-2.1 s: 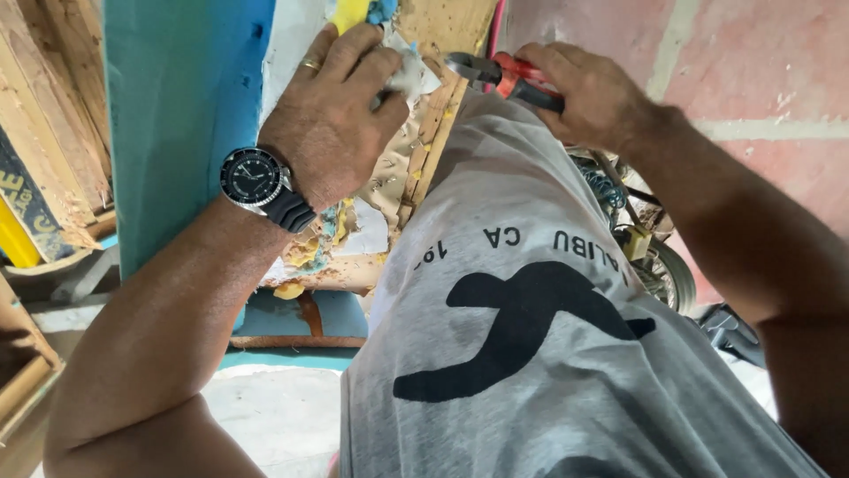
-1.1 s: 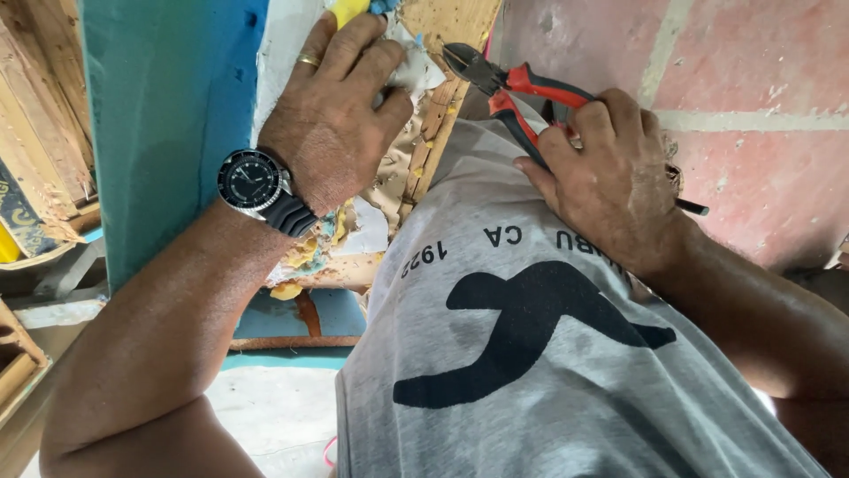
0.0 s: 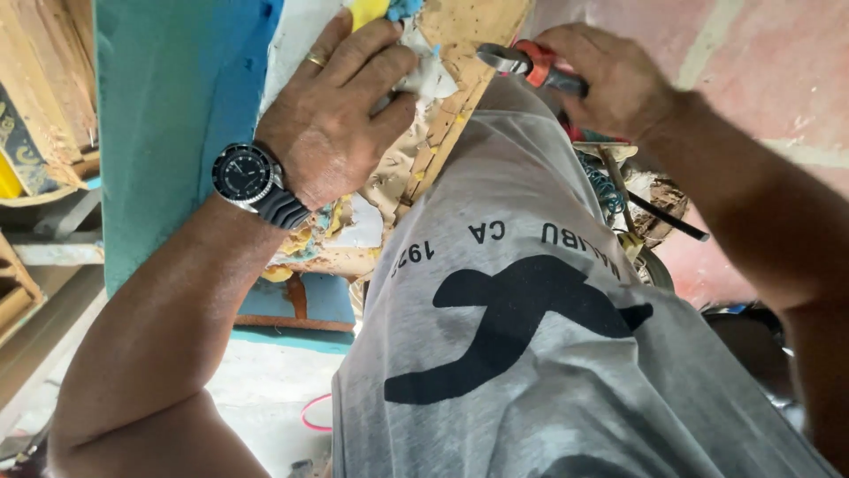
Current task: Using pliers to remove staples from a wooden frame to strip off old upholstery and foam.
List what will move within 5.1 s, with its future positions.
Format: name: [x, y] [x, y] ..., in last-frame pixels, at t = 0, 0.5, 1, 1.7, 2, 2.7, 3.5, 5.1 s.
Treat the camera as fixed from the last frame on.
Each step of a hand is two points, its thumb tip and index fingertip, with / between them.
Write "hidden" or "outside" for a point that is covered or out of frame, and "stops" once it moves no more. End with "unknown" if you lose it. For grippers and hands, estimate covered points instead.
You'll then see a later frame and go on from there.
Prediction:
red and black cutting pliers: [535, 64] outside outside outside outside outside outside hidden
torn upholstery scrap with yellow and blue foam: [405, 37] outside [385, 20] [375, 1] hidden hidden outside [402, 44]
left hand: [403, 105]/[407, 101] [440, 42]/outside [355, 54]/[360, 9] [364, 3]/outside outside unknown
right hand: [542, 82]/[532, 45] outside outside outside outside outside outside outside

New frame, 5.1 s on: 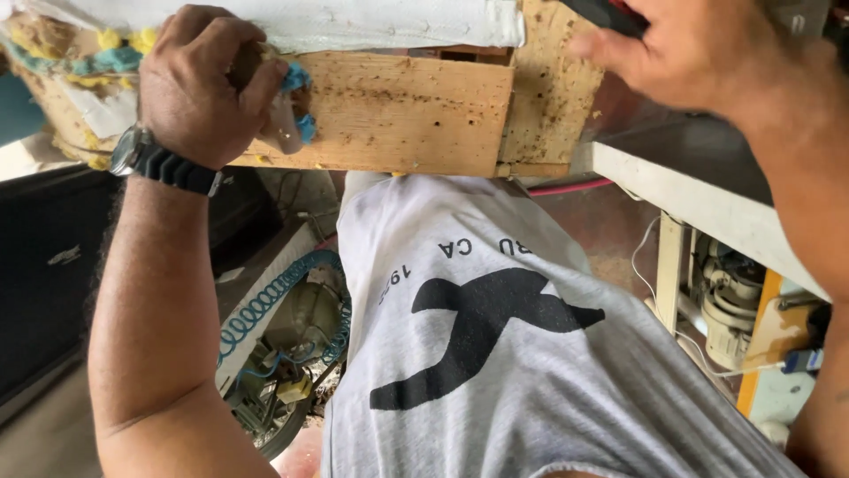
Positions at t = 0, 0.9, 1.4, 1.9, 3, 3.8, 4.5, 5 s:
red and black cutting pliers: [604, 12] [386, 77] [377, 109] [373, 186] [334, 147] [335, 188] [313, 201] [364, 186]
torn upholstery scrap with yellow and blue foam: [281, 96] [288, 90] [272, 95] [281, 100] [256, 80] [265, 85] [270, 75] hidden
left hand: [276, 64]/[255, 42] [293, 71]/[285, 67] [268, 78]/[273, 71] [282, 96]/[288, 87] [246, 112]/[250, 109] [249, 99]/[251, 107] [237, 97]/[242, 101] unknown
right hand: [583, 62]/[597, 29] [408, 150]/[434, 119] [382, 164]/[421, 144] [363, 245]/[395, 227] [356, 182]/[357, 202] [297, 213]/[333, 196] [321, 248]/[329, 221] [341, 212]/[376, 214]

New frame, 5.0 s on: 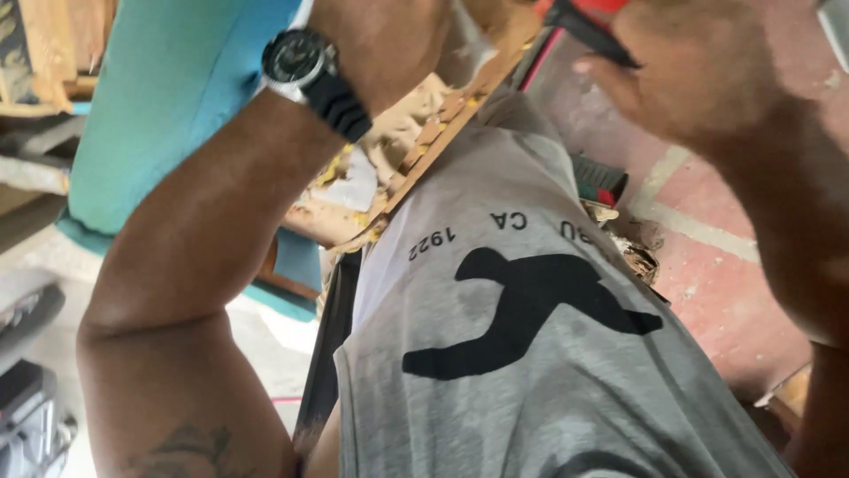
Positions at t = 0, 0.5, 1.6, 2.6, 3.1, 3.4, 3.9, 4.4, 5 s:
red and black cutting pliers: [577, 19] outside outside outside [540, 97] [538, 116] [544, 64] outside outside
torn upholstery scrap with yellow and blue foam: hidden hidden [406, 31] [413, 4] outside outside outside outside outside
right hand: [577, 71]/[619, 27] [596, 44]/[674, 1] [557, 36]/outside outside [564, 141]/[554, 124] [549, 177]/[519, 128] [581, 123]/[564, 109] outside outside

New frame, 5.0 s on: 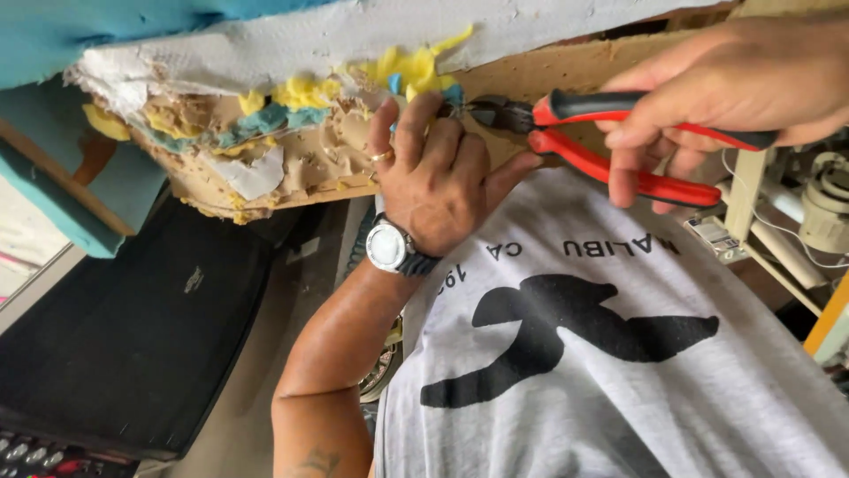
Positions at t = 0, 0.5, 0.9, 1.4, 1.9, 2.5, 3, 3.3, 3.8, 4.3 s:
red and black cutting pliers: [557, 126] [543, 145] [521, 179] [513, 193] [545, 177] [564, 142] [524, 177] [520, 184] [572, 156] [581, 112]
torn upholstery scrap with yellow and blue foam: [422, 80] [415, 83] [448, 80] [471, 111] [450, 85] [440, 67] [454, 76] [466, 87] [458, 76] [456, 68]
left hand: [548, 157]/[471, 159] [519, 171]/[451, 162] [492, 178]/[448, 164] [466, 189]/[467, 149] [442, 163]/[452, 144] [437, 144]/[445, 143] [461, 161]/[451, 148] [451, 144]/[444, 147] [448, 147]/[449, 156] [456, 138]/[457, 130]
right hand: [616, 139]/[604, 168] [577, 187]/[582, 219] [522, 225]/[532, 190] [505, 227]/[509, 214] [578, 233]/[544, 224] [602, 180]/[562, 172] [533, 220]/[531, 196] [516, 223]/[511, 179] [617, 208]/[542, 174] [638, 142]/[593, 168]

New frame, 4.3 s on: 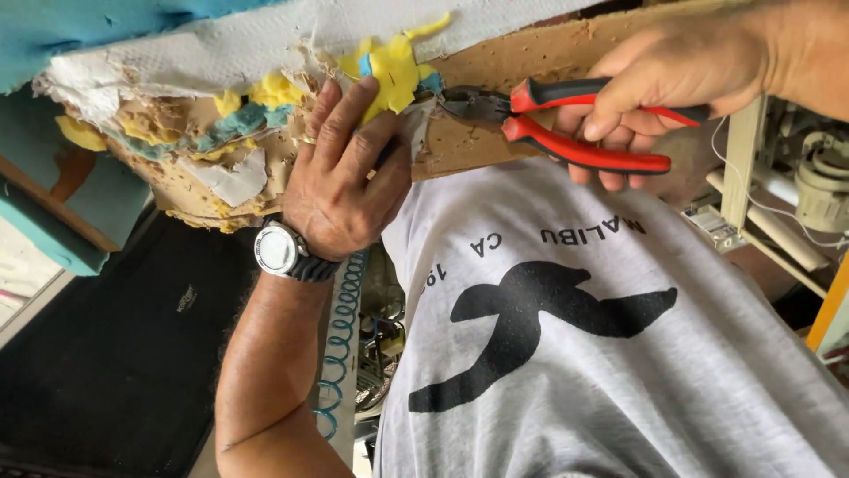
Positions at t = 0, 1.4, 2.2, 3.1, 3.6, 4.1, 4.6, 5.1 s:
red and black cutting pliers: [533, 114] [539, 132] [542, 83] [590, 126] [557, 86] [521, 121] [572, 88] [563, 76]
torn upholstery scrap with yellow and blue foam: [401, 80] [424, 57] [430, 61] [435, 37] [438, 36] [421, 44] [434, 53] [424, 52]
left hand: [408, 147]/[409, 139] [444, 108]/[432, 95] [434, 110]/[425, 130] [453, 81]/[445, 30] [458, 66]/[450, 58] [422, 80]/[426, 72] [466, 91]/[452, 74] [449, 76]/[455, 59]
right hand: [588, 139]/[551, 167] [588, 166]/[541, 173] [607, 90]/[566, 64] [662, 178]/[588, 125] [616, 105]/[549, 107] [537, 137]/[579, 82] [637, 126]/[592, 117] [639, 92]/[562, 94]

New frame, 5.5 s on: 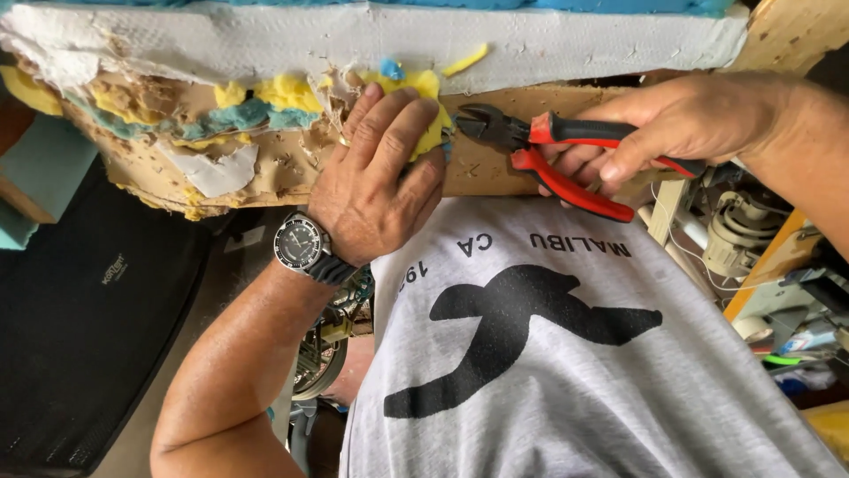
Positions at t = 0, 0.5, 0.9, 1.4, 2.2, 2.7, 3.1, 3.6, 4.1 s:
red and black cutting pliers: [544, 145] [545, 155] [534, 147] [547, 146] [516, 167] [526, 180] [517, 174] [503, 185] [491, 214]
torn upholstery scrap with yellow and blue foam: [424, 106] [418, 109] [421, 106] [423, 96] [426, 95] [425, 100] [424, 109] [436, 126] [426, 119]
left hand: [439, 163]/[437, 153] [432, 172]/[431, 160] [430, 169]/[428, 161] [421, 158]/[448, 136] [428, 161]/[450, 120] [420, 174]/[440, 139] [420, 169]/[440, 138] [416, 168]/[443, 132] [423, 180]/[441, 131]
right hand: [604, 176]/[527, 145] [601, 190]/[525, 171] [591, 185]/[517, 163] [603, 185]/[533, 151] [538, 218]/[535, 206] [543, 241]/[548, 230] [525, 234]/[546, 238] [503, 219]/[534, 185] [513, 263]/[490, 205]

